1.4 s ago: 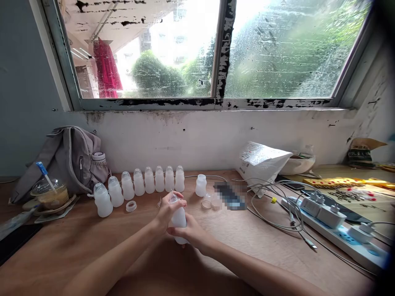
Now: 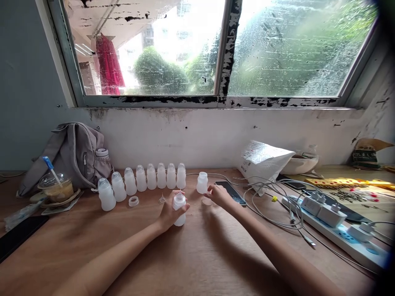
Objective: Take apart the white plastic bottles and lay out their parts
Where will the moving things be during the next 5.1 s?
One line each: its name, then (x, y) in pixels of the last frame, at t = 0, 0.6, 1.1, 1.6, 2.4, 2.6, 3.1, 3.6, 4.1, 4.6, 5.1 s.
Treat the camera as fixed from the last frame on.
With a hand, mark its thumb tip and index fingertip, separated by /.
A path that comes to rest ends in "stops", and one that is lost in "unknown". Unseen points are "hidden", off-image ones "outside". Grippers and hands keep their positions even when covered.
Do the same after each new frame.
white plastic baby bottle: (179, 211) (182, 210) (183, 210) (184, 210) (183, 213) (183, 212) (188, 215) (186, 215) (183, 215) (181, 211) (186, 189)
clear bottle cap: (207, 198) (196, 185) (193, 192) (191, 193) (188, 195) (187, 195) (191, 202) (189, 203) (182, 203) (182, 198) (189, 179)
left hand: (188, 204)/(184, 196) (191, 210)/(188, 203) (192, 213)/(189, 204) (193, 215)/(190, 206) (192, 217)/(188, 208) (192, 217)/(189, 207) (195, 223)/(191, 214) unknown
right hand: (205, 194)/(207, 193) (204, 182)/(199, 176) (197, 187)/(194, 185) (197, 188)/(190, 182) (191, 195)/(184, 190) (191, 195)/(185, 191) (176, 199)/(185, 206) (173, 203)/(184, 205) (162, 202)/(176, 205) (174, 196)/(182, 193) (190, 174)/(190, 171)

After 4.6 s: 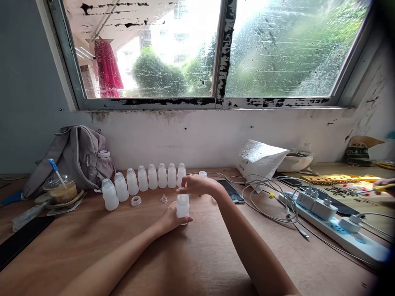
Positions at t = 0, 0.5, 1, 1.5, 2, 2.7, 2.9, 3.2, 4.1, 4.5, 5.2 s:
white plastic baby bottle: (183, 208) (188, 187) (189, 178) (188, 178) (189, 174) stops
clear bottle cap: (183, 196) (190, 178) (192, 169) stops
white screw ring: (136, 201) (136, 201) (137, 201) (138, 201) (158, 190) (162, 199) (162, 198) (163, 197) (166, 193) (166, 194) (173, 196)
clear silicone nipple: (164, 198) (164, 198) (164, 198) (164, 198) (164, 198) (164, 198) (163, 197) (164, 194) (169, 191) (169, 191) (170, 195)
left hand: (192, 219)/(186, 208) (176, 201)/(171, 188) (143, 202)/(143, 195) (139, 207)/(140, 198) (161, 195)/(162, 187) (166, 204)/(166, 195) (167, 204)/(166, 192) (163, 193)/(163, 194) (169, 195)/(169, 194) (168, 197)/(168, 196) (169, 200)/(173, 195)
right hand: (176, 194)/(183, 191) (190, 173)/(190, 170) (192, 171)/(193, 165) (192, 174)/(193, 164) (173, 193)/(170, 193) (176, 193)/(173, 195) (176, 194)/(173, 196) (173, 198)/(167, 194) (170, 193)/(172, 192) (170, 194)/(171, 192) (174, 197)/(173, 197)

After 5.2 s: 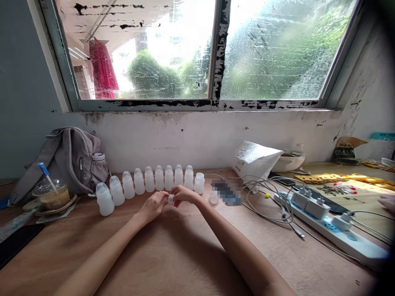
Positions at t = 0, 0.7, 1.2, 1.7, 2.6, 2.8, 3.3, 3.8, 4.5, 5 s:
white plastic baby bottle: (199, 184) (199, 184) (185, 191) (175, 192) (175, 191) (174, 192) (175, 196) (176, 199) (171, 196) (158, 196)
white screw ring: (171, 199) (166, 192) (164, 189) (166, 192) (167, 190) (166, 191) (167, 194) (166, 191) (162, 187) (152, 189)
clear silicone nipple: (168, 198) (162, 192) (160, 189) (161, 191) (163, 190) (162, 190) (164, 194) (163, 189) (159, 183) (149, 184)
left hand: (167, 203)/(171, 198) (162, 194)/(162, 197) (158, 185)/(160, 198) (160, 186)/(159, 202) (163, 188)/(163, 186) (161, 186)/(162, 186) (165, 192)/(164, 185) (165, 189)/(164, 185) (162, 186)/(165, 183) (160, 183)/(161, 186)
right hand: (172, 200)/(170, 200) (196, 183)/(201, 178) (179, 191)/(179, 182) (172, 202)/(168, 187) (172, 200)/(170, 187) (171, 202)/(169, 188) (169, 205)/(169, 193) (167, 201)/(170, 191) (168, 203)/(168, 201) (156, 208)/(156, 200)

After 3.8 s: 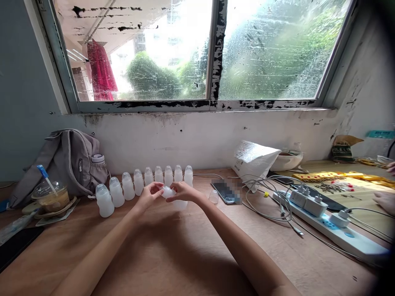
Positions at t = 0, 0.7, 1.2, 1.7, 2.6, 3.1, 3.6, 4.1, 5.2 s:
white plastic baby bottle: (176, 199) (170, 196) (158, 196) (160, 204) (163, 212) (170, 211) (170, 210) (170, 209) (173, 206)
clear bottle cap: (214, 197) (214, 197) (214, 197) (205, 187) (193, 172) (166, 189) (169, 193) (169, 195) (175, 196)
white screw ring: (166, 192) (162, 187) (152, 190) (155, 188) (162, 200) (171, 199) (171, 200) (171, 200) hidden
clear silicone nipple: (163, 189) (158, 184) (148, 185) (154, 186) (161, 197) (171, 195) hidden hidden hidden
left hand: (165, 189)/(164, 186) (161, 186)/(165, 184) (159, 184)/(161, 186) (165, 189)/(163, 190) (174, 201)/(169, 198) (180, 218)/(177, 211) stops
right hand: (167, 202)/(170, 191) (168, 203)/(167, 201) (156, 208)/(155, 200) (181, 198)/(180, 193) (194, 174)/(192, 170) (170, 185)/(168, 181) (170, 192)/(169, 188) (168, 194)/(170, 189) (171, 211)/(178, 188)

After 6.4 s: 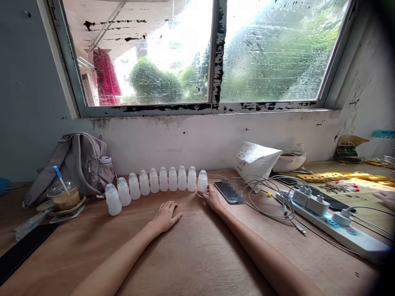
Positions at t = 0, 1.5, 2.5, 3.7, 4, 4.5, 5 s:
white plastic baby bottle: (113, 201) (112, 196) (173, 227) (171, 229) (163, 227) (164, 230) (165, 232)
clear bottle cap: (110, 190) (111, 188) hidden (187, 214) (193, 195) (195, 197) (197, 199)
white screw ring: hidden hidden hidden (180, 218) (169, 211) (173, 214) (175, 216)
clear silicone nipple: hidden hidden hidden hidden (173, 204) (177, 208) (179, 211)
left hand: (182, 214)/(179, 207) (131, 192)/(119, 185) (176, 228)/(173, 221) (185, 227)/(180, 225) (174, 212)/(171, 218) (179, 222)/(175, 218) (179, 231)/(175, 225)
right hand: (200, 192)/(203, 187) (195, 204)/(194, 207) (175, 215)/(181, 221) (187, 206)/(189, 213) (193, 193)/(194, 189) (187, 195)/(186, 200) (174, 220)/(176, 216)

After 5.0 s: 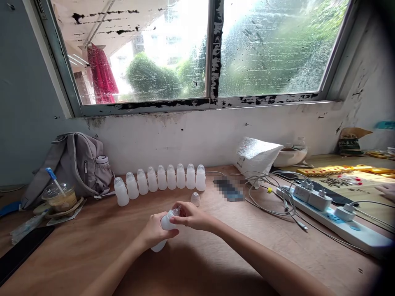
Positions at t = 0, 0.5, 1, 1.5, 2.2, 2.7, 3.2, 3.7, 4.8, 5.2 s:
white plastic baby bottle: (162, 234) (164, 238) (163, 238) (163, 238) (140, 204) (108, 202) stops
white screw ring: (173, 216) (175, 219) (174, 218) (175, 217) (182, 203) (184, 209) (186, 215) (174, 221) (152, 207) (147, 206)
clear silicone nipple: (177, 211) (178, 212) (178, 211) (178, 210) (184, 199) (185, 204) (186, 211) hidden (175, 214) (171, 208)
left hand: (177, 231)/(173, 225) (179, 237)/(178, 231) (179, 233)/(177, 230) (178, 233)/(177, 229) (147, 199)/(140, 195) (117, 195)/(107, 196) (120, 194)/(99, 192) (173, 228)/(172, 207) (152, 211)/(153, 202) (148, 209)/(147, 205)
right hand: (171, 221)/(173, 216) (176, 209)/(182, 210) (179, 211)/(180, 208) (181, 208)/(181, 206) (186, 197)/(187, 199) (186, 203)/(186, 204) (184, 215)/(185, 209) (176, 218)/(176, 219) (181, 223)/(176, 223) (178, 220)/(171, 215)

